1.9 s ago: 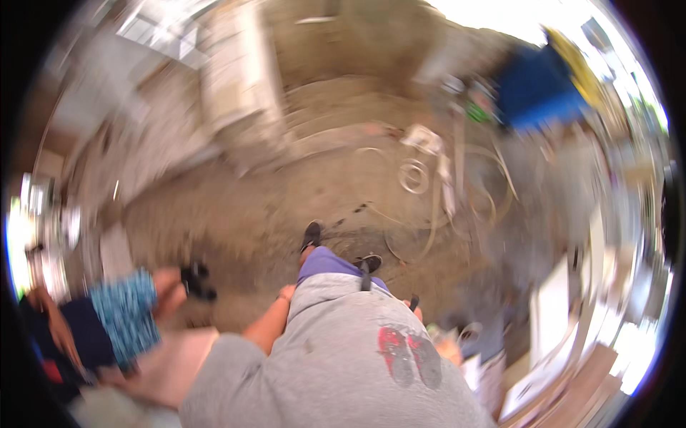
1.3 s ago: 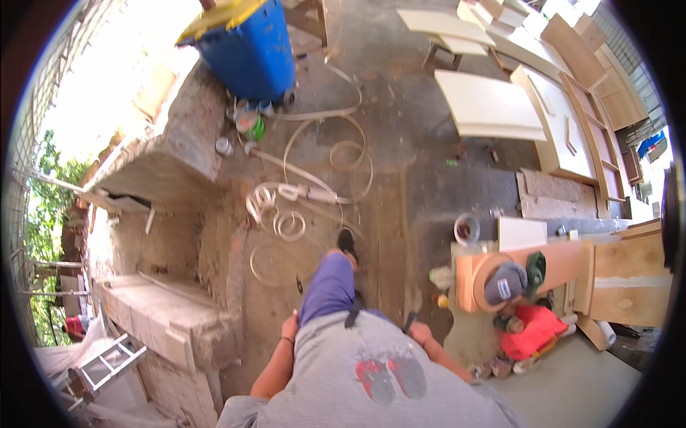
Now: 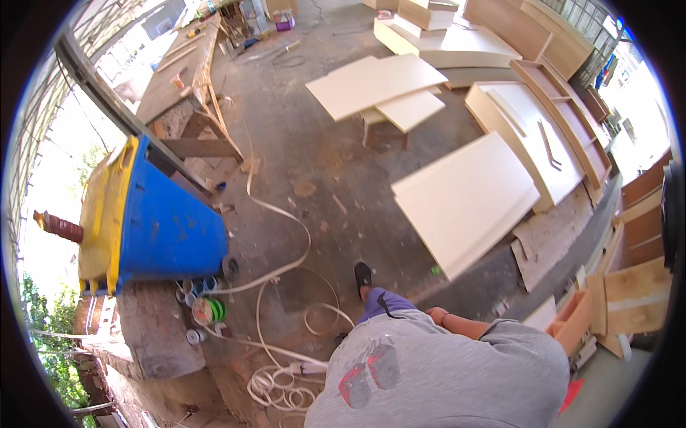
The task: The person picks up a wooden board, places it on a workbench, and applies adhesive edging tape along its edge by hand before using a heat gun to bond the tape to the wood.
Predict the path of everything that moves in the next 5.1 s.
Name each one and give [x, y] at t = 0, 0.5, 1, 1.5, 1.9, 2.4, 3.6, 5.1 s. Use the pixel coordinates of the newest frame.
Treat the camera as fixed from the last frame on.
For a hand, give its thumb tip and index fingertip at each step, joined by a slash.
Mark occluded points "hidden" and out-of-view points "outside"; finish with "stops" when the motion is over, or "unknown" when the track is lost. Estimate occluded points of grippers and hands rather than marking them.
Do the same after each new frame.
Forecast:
large cream wooden board: [377, 85] [377, 85] [377, 85] [369, 81] [371, 77] [367, 68] [240, 15] [191, 55]
left hand: [333, 360]/[334, 366] [266, 227]/[269, 227] [303, 137]/[309, 148] [311, 109]/[316, 124] [312, 101]/[313, 117] [304, 92]/[305, 108] [194, 61]/[203, 65] [174, 90]/[182, 95]
right hand: [420, 320]/[421, 318] [384, 188]/[383, 188] [389, 132]/[389, 137] [405, 116]/[404, 122] [414, 108]/[410, 117] [412, 100]/[405, 109] [286, 15]/[282, 19] [213, 45]/[212, 50]

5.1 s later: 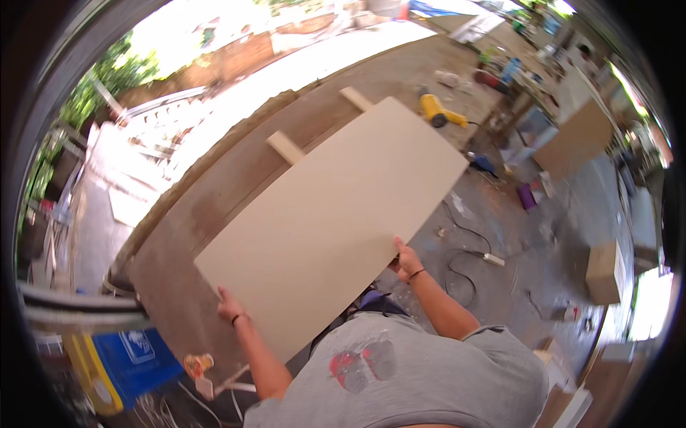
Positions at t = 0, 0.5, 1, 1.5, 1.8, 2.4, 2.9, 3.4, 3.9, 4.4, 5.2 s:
large cream wooden board: [332, 219] [339, 220] [335, 220] [340, 216] [343, 215] [348, 217] [338, 218] [336, 206] stops
yellow heat gun: [436, 110] [436, 110] [436, 110] [436, 110] [436, 110] [440, 112] [450, 101] [459, 98] stops
long cream edging tape: [236, 389] [236, 389] [236, 389] [236, 389] [236, 389] [236, 389] [236, 389] [236, 389] [236, 389] [237, 380] [317, 395]
left hand: [219, 283]/[231, 296] [230, 280]/[241, 293] [227, 278]/[234, 294] [232, 277]/[235, 297] [227, 282]/[222, 299] [295, 335]/[300, 349] [320, 307]/[318, 306] [334, 283]/[333, 292] [278, 357]/[285, 361] [241, 361]/[245, 363] [365, 326]/[363, 321]
right hand: [397, 237]/[385, 240] [405, 228]/[390, 229] [397, 233]/[384, 232] [397, 234]/[385, 237] [413, 226]/[405, 235] [453, 131]/[456, 119] [459, 115]/[464, 113] [456, 114]/[459, 105] [439, 165]/[440, 153] [405, 257]/[404, 246] [362, 302]/[362, 312]

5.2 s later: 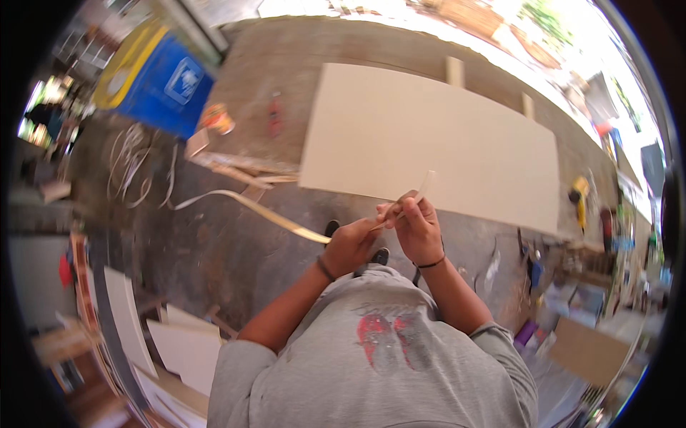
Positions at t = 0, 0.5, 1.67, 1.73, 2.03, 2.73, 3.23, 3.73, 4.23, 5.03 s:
long cream edging tape: [287, 223] [363, 265] [509, 236] [512, 237] [516, 256] [456, 234] [526, 244] [529, 239] [529, 237] [526, 234]
left hand: [377, 230]/[380, 226] [396, 259]/[400, 254] [424, 223]/[427, 205] [446, 236]/[451, 219] [468, 251]/[472, 243] [485, 246]/[476, 246] [492, 244]/[480, 243] [498, 240]/[485, 239] [498, 239]/[484, 238] [497, 234]/[483, 233]
right hand: [413, 199]/[401, 208] [511, 244]/[517, 224] [563, 243]/[555, 233] [563, 242]/[554, 233] [559, 270]/[551, 263] [547, 249]/[541, 245] [538, 242]/[535, 239] [541, 234]/[539, 232] stops

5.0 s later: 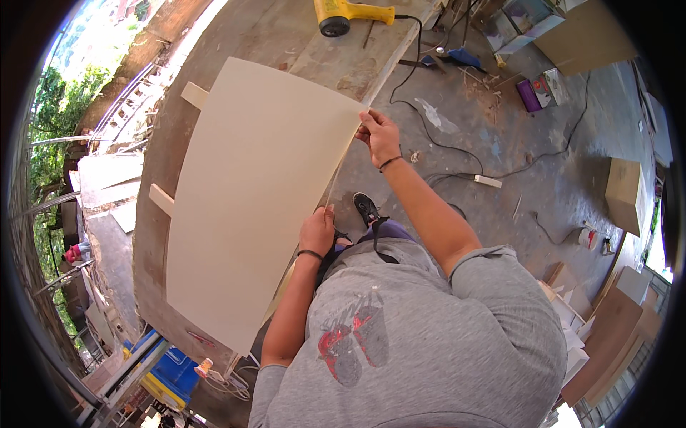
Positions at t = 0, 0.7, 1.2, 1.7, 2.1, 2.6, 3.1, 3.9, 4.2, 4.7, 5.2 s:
long cream edging tape: [336, 182] [329, 182] [327, 183] [326, 184] [325, 186] [328, 177] [326, 185] [311, 226] [301, 237] [301, 237] [295, 250]
left hand: [331, 206]/[327, 217] [326, 206]/[328, 214] [323, 204]/[327, 212] [319, 208]/[323, 213] [320, 206]/[324, 213] [318, 203]/[325, 210] [320, 204]/[325, 212] [303, 275]/[303, 282] [295, 268]/[296, 276] stops
right hand: [363, 112]/[362, 111] [355, 113]/[361, 104] [353, 113]/[357, 105] [355, 120]/[358, 108] [354, 122]/[359, 108] [361, 123]/[355, 105] [357, 127]/[351, 125] [331, 167]/[329, 171] [324, 179]/[322, 182] [315, 197]/[314, 199] [298, 230]/[297, 231]

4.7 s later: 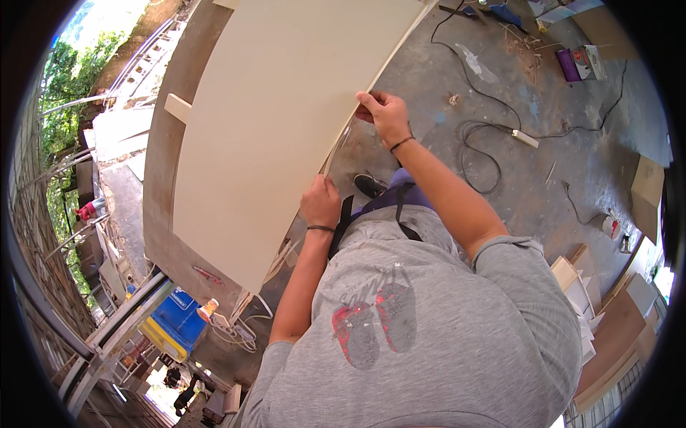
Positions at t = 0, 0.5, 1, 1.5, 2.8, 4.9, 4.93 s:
long cream edging tape: [339, 141] [329, 158] [318, 184] [303, 207] [291, 235] [269, 261] [268, 262]
left hand: [329, 177]/[327, 186] [330, 178]/[329, 187] [294, 256]/[294, 262] [285, 253]/[287, 258] [292, 249]/[292, 255] [262, 283]/[259, 285] [262, 283]/[259, 285]
right hand: [360, 93]/[358, 98] [337, 131]/[335, 134] [340, 126]/[338, 129] [321, 160]/[321, 161] [302, 221]/[278, 209] [275, 238]/[276, 233] [275, 238]/[277, 233]

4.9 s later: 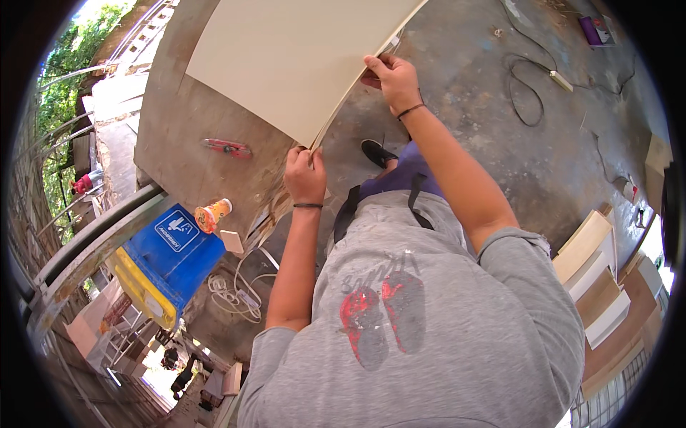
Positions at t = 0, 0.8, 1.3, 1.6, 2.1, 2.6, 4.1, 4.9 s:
large cream wooden board: [300, 48] [301, 48] outside outside outside [327, 2] outside outside
long cream edging tape: [341, 105] [346, 97] [364, 81] [387, 44] [395, 31] [387, 46] outside outside
left hand: [319, 150]/[312, 156] [319, 150]/[315, 151] [320, 147]/[318, 146] [331, 133]/[327, 135] [335, 122]/[323, 131] [335, 130]/[310, 105] outside outside
right hand: [367, 58]/[363, 61] [373, 56]/[368, 59] [374, 57]/[371, 54] [381, 42]/[377, 38] [358, 74]/[354, 73] [352, 90]/[349, 88] outside outside

